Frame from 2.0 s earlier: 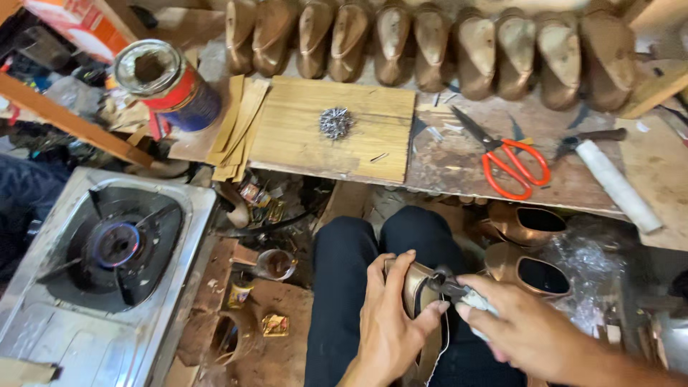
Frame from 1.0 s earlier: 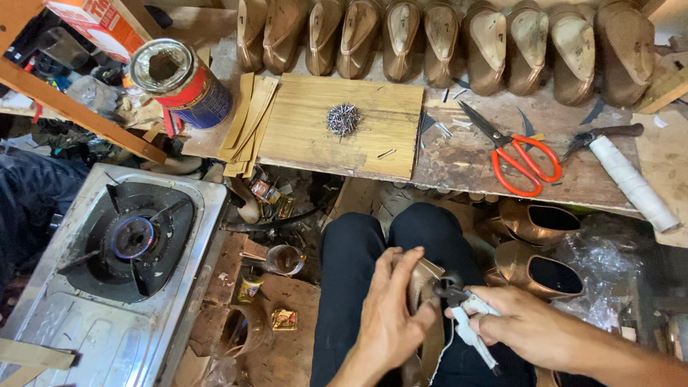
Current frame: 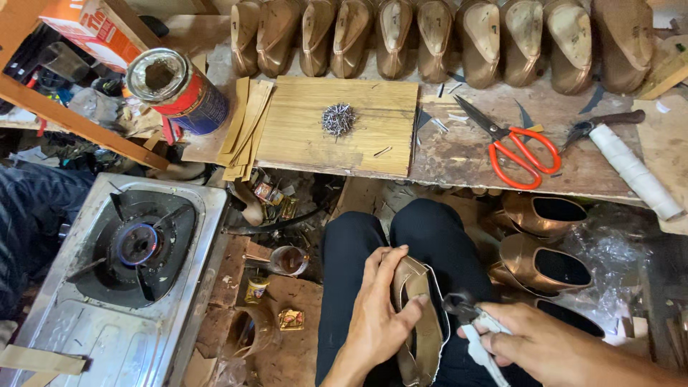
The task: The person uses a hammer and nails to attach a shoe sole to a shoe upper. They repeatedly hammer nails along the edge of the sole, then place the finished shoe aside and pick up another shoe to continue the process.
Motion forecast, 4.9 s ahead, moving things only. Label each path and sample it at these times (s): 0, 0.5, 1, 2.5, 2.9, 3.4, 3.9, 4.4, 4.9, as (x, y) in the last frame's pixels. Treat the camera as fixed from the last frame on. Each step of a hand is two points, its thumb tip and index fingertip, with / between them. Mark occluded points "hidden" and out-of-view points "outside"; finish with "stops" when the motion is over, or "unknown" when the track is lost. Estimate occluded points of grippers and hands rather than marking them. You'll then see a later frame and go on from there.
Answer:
bronze shoe on a last: (418, 320) (437, 325) (419, 329) (440, 321) (431, 315) (455, 341) (452, 348) (452, 340) (218, 236)
lasting pliers with white-wrapped handles: (477, 325) (497, 315) (449, 318) (483, 332) (469, 321) (531, 357) (495, 337) (464, 319) (435, 303)
left hand: (422, 302)/(405, 249) (441, 329)/(434, 269) (427, 313)/(410, 258) (447, 329)/(439, 271) (438, 315)/(430, 262) (452, 349)/(446, 302) outside/(446, 371) outside/(424, 292) (259, 288)/(245, 263)
right hand: (482, 342)/(469, 338) (494, 321)/(488, 330) (439, 325)/(428, 315) (504, 359)/(475, 334) (456, 333)/(453, 299) (508, 363)/(505, 345) (529, 375)/(524, 353) (531, 345)/(532, 329) (413, 292)/(420, 273)

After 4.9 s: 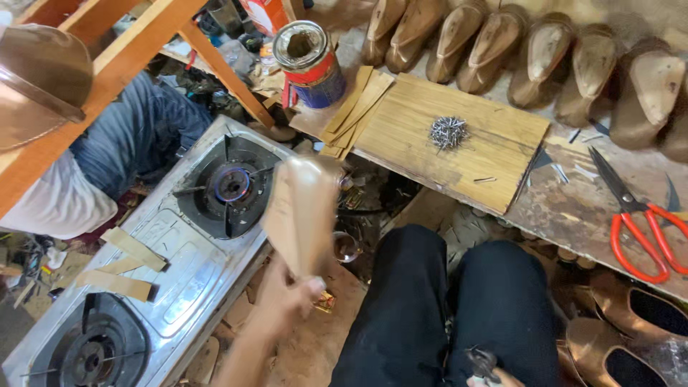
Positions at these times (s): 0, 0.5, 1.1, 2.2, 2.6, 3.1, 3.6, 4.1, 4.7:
bronze shoe on a last: (301, 218) (208, 147) (390, 278) (473, 294) (478, 293) (478, 294) (472, 292) (484, 295) (481, 290)
lasting pliers with white-wrapped handles: (484, 370) (480, 369) (480, 364) (487, 326) (486, 322) (516, 335) (524, 327) (516, 321) (517, 333)
left hand: (322, 283)/(313, 251) (223, 183)/(187, 156) (350, 319)/(350, 267) (458, 306)/(462, 275) (467, 307)/(469, 273) (478, 304)/(488, 271) (484, 302)/(488, 268) (478, 296)/(486, 258) (473, 298)/(482, 256)
right hand: (463, 347)/(476, 330) (457, 345)/(474, 326) (465, 377)/(465, 355) (485, 340)/(488, 312) (500, 353)/(508, 342) (515, 349)/(502, 331) (526, 354)/(534, 315) (515, 344)/(525, 340) (515, 337)/(519, 334)

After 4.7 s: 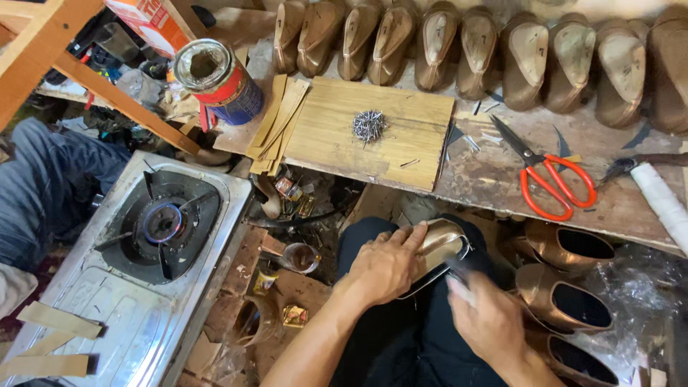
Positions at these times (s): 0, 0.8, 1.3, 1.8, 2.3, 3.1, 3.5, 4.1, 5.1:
lasting pliers with white-wrapped handles: (459, 283) (415, 317) (414, 316) (424, 302) (425, 306) (447, 287) (448, 321) (435, 315) (411, 301)
left hand: (418, 264)/(419, 224) (380, 306)/(380, 270) (389, 284)/(393, 253) (389, 285)/(392, 256) (399, 279)/(401, 249) (383, 278)/(394, 241) (378, 293)/(382, 243) stops
right hand: (457, 287)/(461, 284) (424, 338)/(410, 298) (409, 329)/(403, 317) (429, 314)/(430, 306) (427, 316)/(434, 309) (438, 295)/(447, 288) (428, 309)/(440, 290) (423, 316)/(429, 302) (413, 312)/(422, 303)

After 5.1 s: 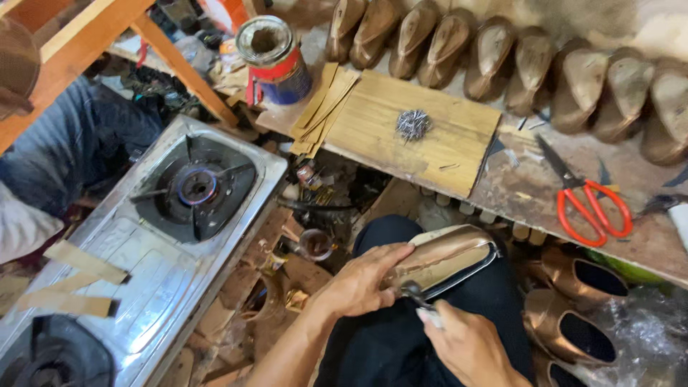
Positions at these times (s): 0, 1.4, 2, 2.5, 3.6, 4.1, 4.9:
bronze shoe on a last: (439, 262) (448, 274) (458, 274) (461, 273) (448, 270) (455, 265) (442, 261)
lasting pliers with white-wrapped handles: (425, 309) (441, 323) (443, 322) (471, 315) (498, 321) (486, 288) (456, 310)
left hand: (392, 292)/(410, 244) (408, 307)/(426, 274) (434, 287)/(443, 256) (441, 288)/(449, 254) (450, 280)/(457, 244) (447, 275)/(460, 234) (388, 280)/(395, 254)
right hand: (425, 319)/(435, 313) (448, 347)/(446, 302) (442, 339)/(446, 308) (476, 332)/(477, 294) (494, 336)/(496, 311) (483, 304)/(491, 299) (450, 315)/(446, 316)

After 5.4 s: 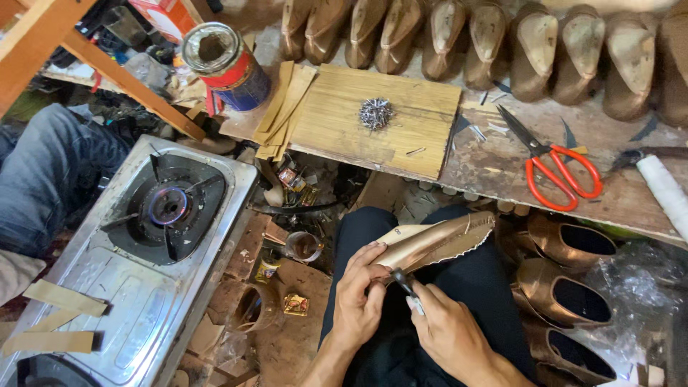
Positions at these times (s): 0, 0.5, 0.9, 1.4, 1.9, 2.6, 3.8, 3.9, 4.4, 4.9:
bronze shoe on a last: (430, 244) (424, 240) (426, 239) (422, 243) (421, 240) (461, 338) (435, 343) (437, 345) (435, 346) (435, 351)
lasting pliers with white-wrapped handles: (411, 296) (413, 281) (444, 284) (457, 252) (456, 249) (479, 318) (470, 321) (475, 319) (458, 315) (459, 320)
left hand: (379, 280)/(385, 268) (372, 271)/(378, 263) (371, 266)/(378, 260) (367, 261)/(375, 254) (389, 280)/(371, 230) (451, 312)/(440, 248) (444, 293)/(450, 257) (450, 297)/(452, 257) (441, 285)/(447, 260) (443, 288)/(448, 266)
right hand: (413, 305)/(411, 282) (413, 294)/(422, 288) (433, 285)/(439, 278) (454, 266)/(465, 267) (451, 256)/(456, 256) (477, 330)/(474, 331) (464, 333)/(467, 296) (472, 332)/(467, 296) (459, 336)/(465, 285) (457, 339)/(463, 291)

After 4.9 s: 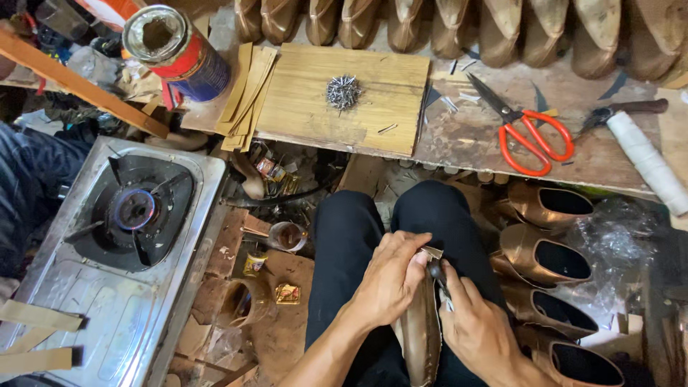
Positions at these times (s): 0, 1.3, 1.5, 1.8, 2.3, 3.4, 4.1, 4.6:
bronze shoe on a last: (418, 320) (417, 325) (422, 324) (413, 319) (423, 331) (415, 312) (411, 315) (396, 305)
lasting pliers with white-wrapped handles: (442, 288) (454, 308) (463, 300) (439, 345) (463, 309) (460, 299) (423, 285) (417, 291)
left hand: (422, 259)/(426, 237) (417, 269)/(424, 252) (425, 271)/(431, 254) (410, 258)/(418, 249) (431, 268)/(437, 262) (401, 237)/(414, 248) (385, 233)/(399, 239) (354, 247)/(364, 235)
right hand: (441, 306)/(443, 260) (448, 320)/(436, 299) (461, 323)/(458, 292) (439, 361)/(426, 338) (461, 327)/(455, 304) (446, 309)/(450, 302) (434, 312)/(452, 294) (413, 304)/(411, 301)

